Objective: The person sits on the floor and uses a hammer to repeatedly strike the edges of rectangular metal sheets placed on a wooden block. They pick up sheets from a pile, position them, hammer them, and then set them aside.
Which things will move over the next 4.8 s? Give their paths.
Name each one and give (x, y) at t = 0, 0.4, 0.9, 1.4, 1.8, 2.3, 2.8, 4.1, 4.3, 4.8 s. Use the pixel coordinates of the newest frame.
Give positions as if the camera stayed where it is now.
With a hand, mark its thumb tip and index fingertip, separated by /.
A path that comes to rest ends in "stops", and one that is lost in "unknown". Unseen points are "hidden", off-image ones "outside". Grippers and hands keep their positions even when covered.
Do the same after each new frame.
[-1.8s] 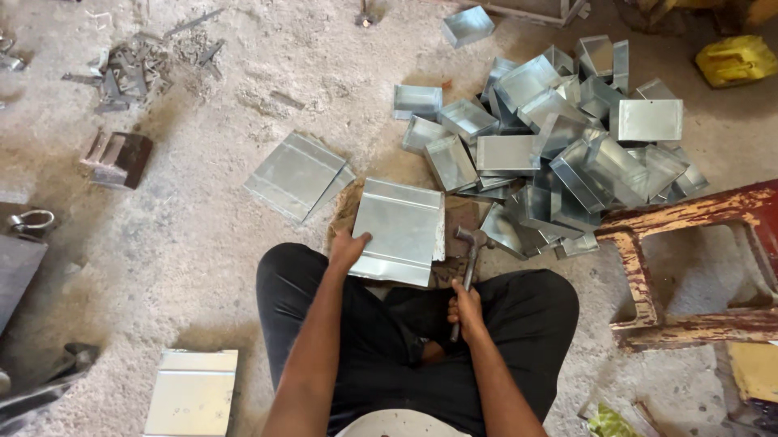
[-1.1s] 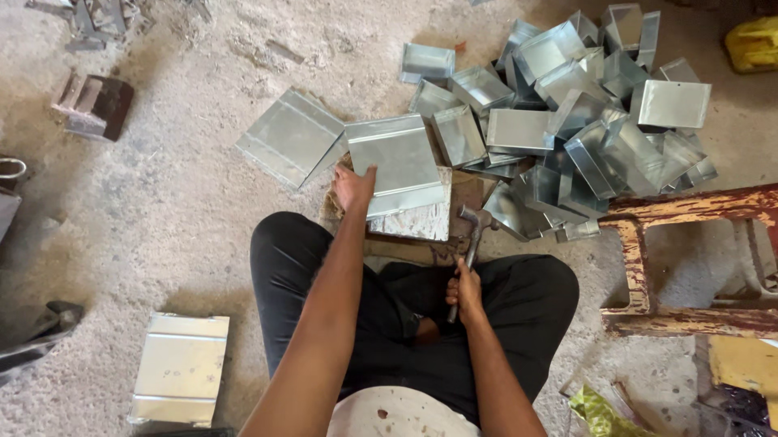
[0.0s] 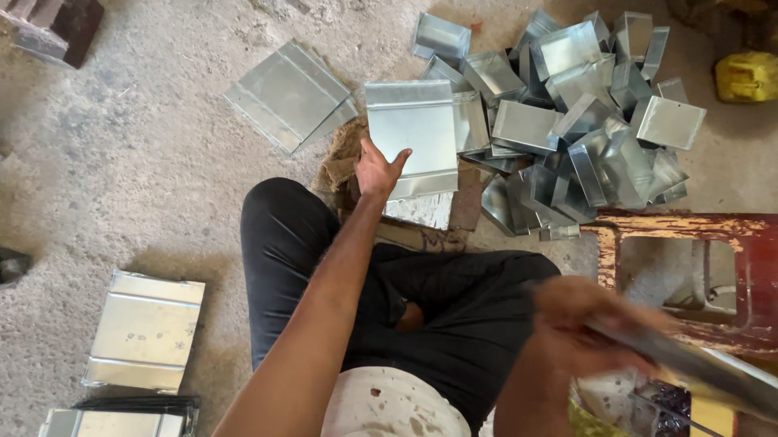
flat galvanized metal sheet: (412, 137) (414, 130) (410, 140) (404, 142) (400, 138) (401, 141) (399, 144) (390, 146) (392, 149) (394, 142)
hammer: (681, 362) (442, 231) (654, 361) (689, 327) (447, 233) (638, 330) (692, 283) (569, 218) (468, 229) (484, 230)
left hand: (410, 153)/(370, 143) (409, 153)/(375, 143) (405, 152)/(372, 146) (400, 152)/(367, 148) (398, 152)/(363, 143) (396, 153)/(364, 147) (393, 155)/(354, 148) (384, 156)/(350, 156) (384, 156)/(350, 155) (385, 152)/(351, 150)
right hand: (625, 350)/(605, 315) (451, 260)/(443, 268) (571, 302)/(552, 280) (631, 326)/(594, 303) (464, 259)/(450, 271) (568, 299)/(538, 274) (655, 300)/(609, 274) (535, 251)/(512, 254) (480, 246)/(472, 259) (481, 247)/(471, 252)

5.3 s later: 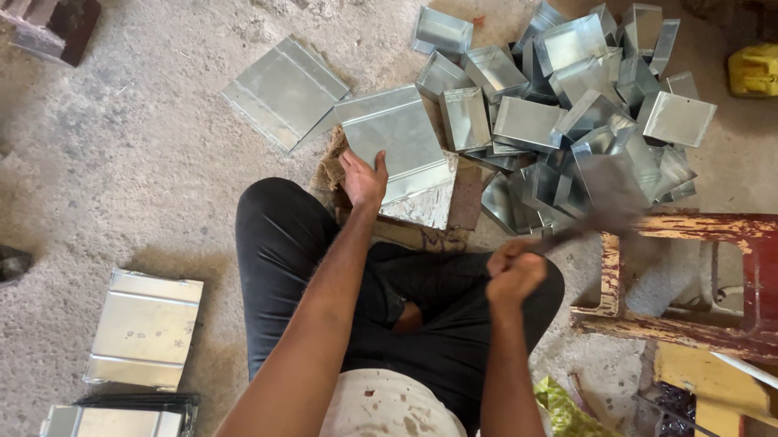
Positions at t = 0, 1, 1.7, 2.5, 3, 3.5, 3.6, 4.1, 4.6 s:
hammer: (571, 233) (557, 200) (586, 225) (677, 300) (491, 220) (431, 235) (435, 229) (516, 253) (632, 297)
right hand: (524, 258)/(504, 257) (537, 243)/(517, 253) (556, 271)/(531, 269) (621, 310)/(586, 286) (487, 253)/(475, 263) (439, 260)/(439, 269) (440, 255)/(438, 264) (471, 276)/(466, 263) (570, 300)/(546, 277)

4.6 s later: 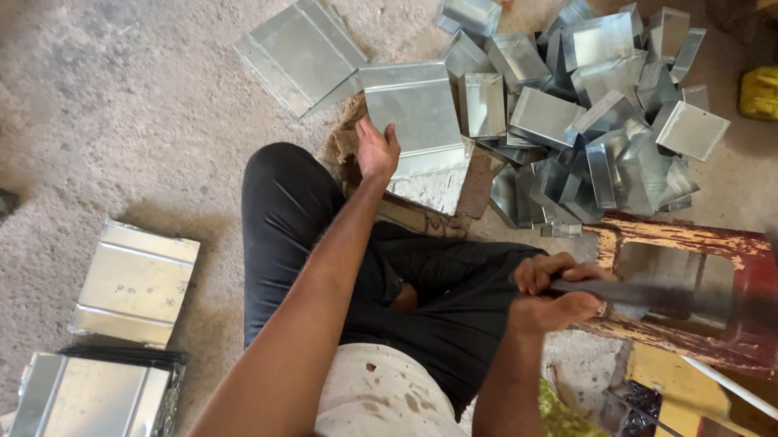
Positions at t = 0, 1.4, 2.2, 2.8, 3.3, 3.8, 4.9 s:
hammer: (644, 295) (485, 208) (570, 234) (516, 191) (450, 195) (560, 236) (462, 194)
left hand: (393, 126)/(370, 115) (388, 118)/(363, 109) (397, 112)/(361, 106) (401, 106)/(364, 97) (397, 107)/(357, 97) (403, 115)/(359, 101) (408, 109)/(368, 92)
right hand: (582, 293)/(556, 268) (472, 234)/(460, 239) (540, 256)/(517, 246) (501, 236)/(484, 245) (448, 226)/(440, 236) (552, 262)/(573, 222) (455, 211)/(472, 188)

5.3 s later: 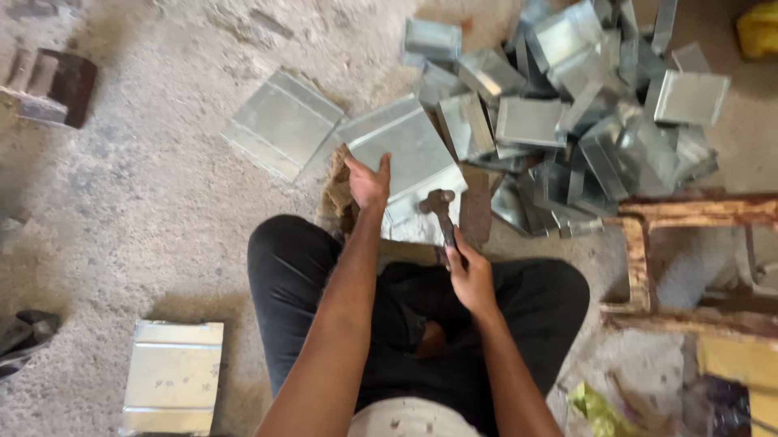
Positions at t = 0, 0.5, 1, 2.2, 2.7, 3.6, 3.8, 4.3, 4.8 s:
flat galvanized metal sheet: (400, 161) (402, 160) (403, 165) (398, 167) (402, 158) (384, 188) (369, 220) (394, 200) (401, 209)
hammer: (447, 233) (447, 238) (426, 243) (425, 247) (444, 239) (480, 250) (475, 245) (463, 231) (468, 245)
left hand: (389, 155)/(353, 154) (389, 153)/(352, 148) (390, 159)/(348, 153) (383, 160)/(351, 158) (385, 155)/(352, 150) (376, 214)/(351, 204) (381, 235)/(379, 222) (406, 241)/(423, 223) (385, 236)/(363, 200)
right hand: (448, 250)/(456, 226) (452, 257)/(460, 232) (434, 264)/(438, 240) (436, 260)/(441, 241) (447, 256)/(451, 246) (468, 249)/(478, 238) (454, 234)/(467, 222) (446, 232)/(466, 220) (472, 242)/(456, 242)

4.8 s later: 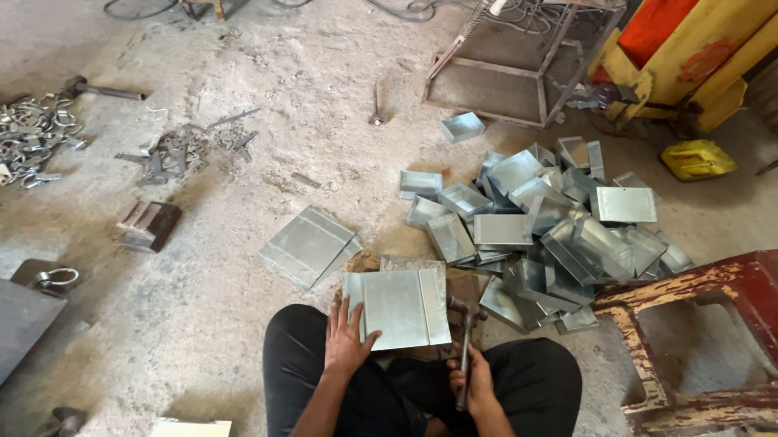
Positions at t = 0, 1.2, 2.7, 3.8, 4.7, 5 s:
flat galvanized metal sheet: (396, 310) (401, 287) stops
hammer: (466, 348) (473, 347) (457, 356) (481, 329) (657, 364) (461, 338)
left hand: (383, 335)/(364, 302) (404, 332)/(387, 288) (373, 287)/(359, 284) (376, 292)/(353, 280) stops
right hand: (469, 344)/(453, 346) (461, 354)/(459, 364) (455, 384)/(459, 398) (491, 365)/(481, 379) (621, 379)/(583, 344) (472, 359)/(469, 368)

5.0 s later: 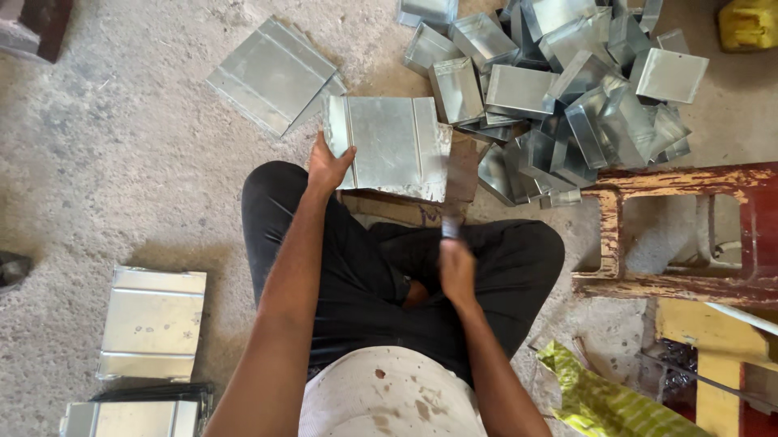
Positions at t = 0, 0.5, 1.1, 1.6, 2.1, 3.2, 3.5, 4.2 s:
hammer: (451, 218) (671, 360) (664, 277) (468, 202) (451, 214) (684, 304) (438, 204) (442, 196)
right hand: (460, 242)/(453, 248) (613, 328)/(583, 286) (596, 295)/(560, 260) (468, 232)/(456, 247) (457, 240)/(453, 250) (623, 297)/(591, 259) (452, 228)/(447, 243) (453, 226)/(447, 241)

